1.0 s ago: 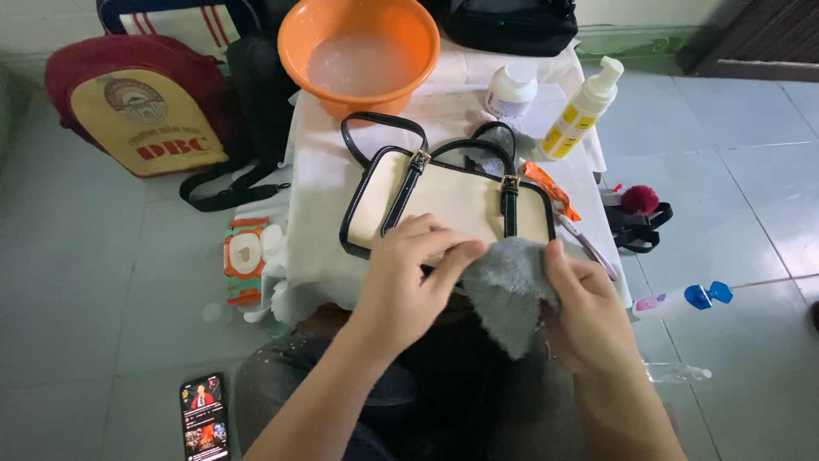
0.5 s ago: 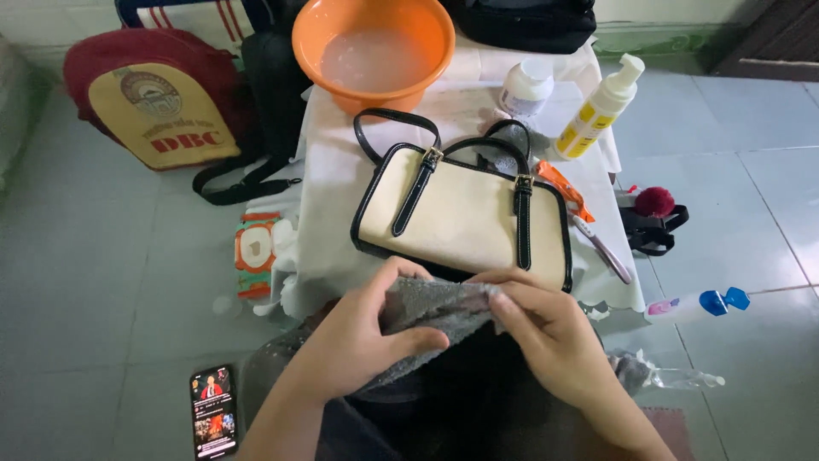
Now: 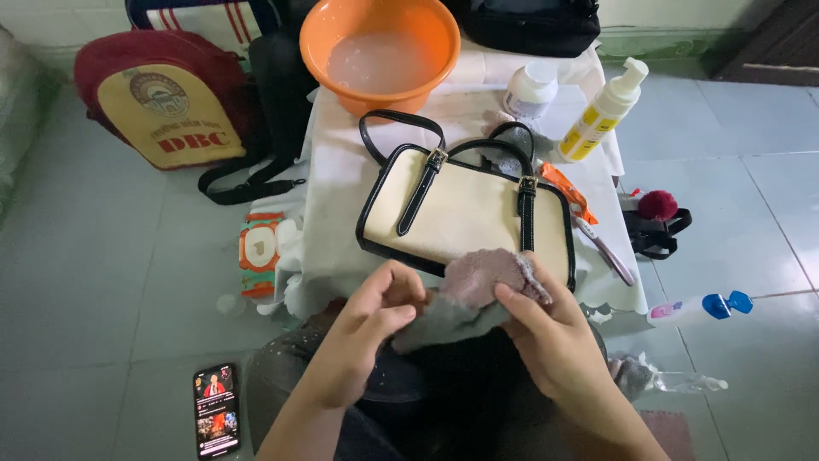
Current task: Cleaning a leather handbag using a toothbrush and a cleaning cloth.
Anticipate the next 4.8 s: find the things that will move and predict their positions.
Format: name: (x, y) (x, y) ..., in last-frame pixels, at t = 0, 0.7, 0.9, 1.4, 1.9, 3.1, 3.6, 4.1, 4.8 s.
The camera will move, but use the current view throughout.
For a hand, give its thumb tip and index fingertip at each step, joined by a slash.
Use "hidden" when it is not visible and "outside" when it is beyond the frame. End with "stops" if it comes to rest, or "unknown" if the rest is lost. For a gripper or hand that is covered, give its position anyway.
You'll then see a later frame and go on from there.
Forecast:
cream handbag with black trim: (466, 218) (466, 218) (466, 218) (466, 218) (462, 221) (464, 201) (473, 199) stops
grey and pink cleaning cloth: (471, 297) (440, 362) (422, 406) (550, 320) (461, 201) (545, 241) (396, 209) (384, 58) (384, 58)
grey and pink cleaning cloth: (511, 151) (511, 151) (511, 151) (511, 151) (511, 151) (511, 151) (511, 151) (538, 139) (595, 70)
left hand: (410, 307)/(419, 296) (420, 338)/(406, 281) (406, 438)/(394, 342) (429, 309)/(403, 202) (426, 272)/(399, 168) (437, 247)/(416, 186) (344, 158)/(376, 125) (406, 70)/outside (352, 201)/(330, 157)
right hand: (507, 291)/(493, 261) (468, 352)/(449, 330) (447, 418)/(454, 331) (559, 277)/(531, 267) (448, 230)/(438, 216) (554, 253)/(556, 253) (422, 228)/(407, 195) (561, 156)/(548, 152) (602, 84)/(612, 63)

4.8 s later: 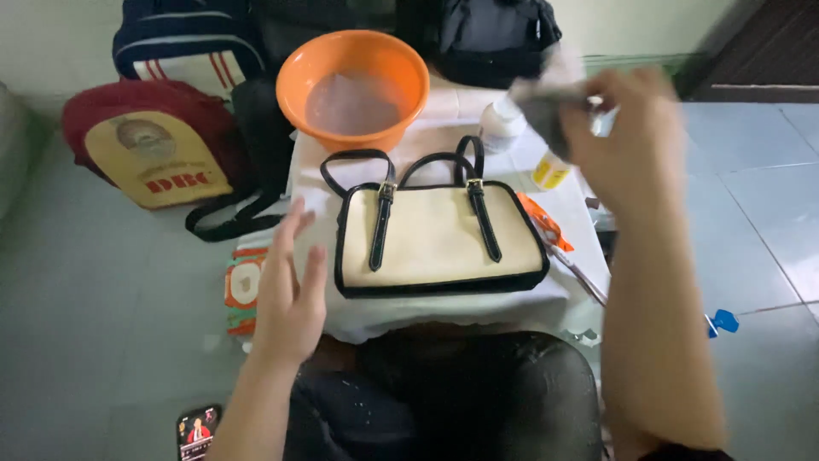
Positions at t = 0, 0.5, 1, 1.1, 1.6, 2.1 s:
grey and pink cleaning cloth: (553, 109) (417, 219) (458, 289) (464, 277) (430, 246) (558, 263)
left hand: (324, 246)/(303, 203) (395, 212)/(394, 198) (470, 328)/(443, 232) (459, 290)/(436, 228) (401, 232)/(403, 212) (398, 218)/(388, 186)
right hand: (562, 120)/(570, 100) (446, 261)/(409, 239) (480, 254)/(477, 253) (479, 230)/(477, 226) (418, 296)/(424, 232) (531, 301)/(532, 278)

